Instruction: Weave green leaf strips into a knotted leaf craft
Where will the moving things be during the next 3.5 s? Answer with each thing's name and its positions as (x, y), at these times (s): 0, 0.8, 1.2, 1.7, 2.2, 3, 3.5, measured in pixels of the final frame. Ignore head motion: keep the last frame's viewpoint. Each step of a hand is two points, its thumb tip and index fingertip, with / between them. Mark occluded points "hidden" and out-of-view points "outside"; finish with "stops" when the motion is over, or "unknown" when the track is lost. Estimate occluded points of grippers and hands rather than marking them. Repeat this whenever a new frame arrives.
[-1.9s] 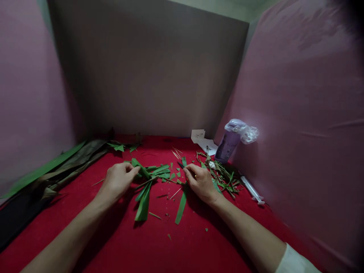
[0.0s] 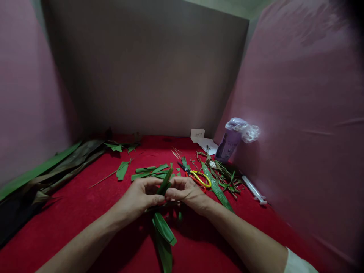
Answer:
green leaf sprig with stem: (162, 215) (165, 211) (167, 209) stops
left hand: (169, 199)/(172, 187) (165, 200)/(159, 191) (167, 196)/(158, 191) (166, 192)/(159, 194) (165, 188)/(164, 192) (168, 200)/(164, 194) (167, 197)/(160, 195)

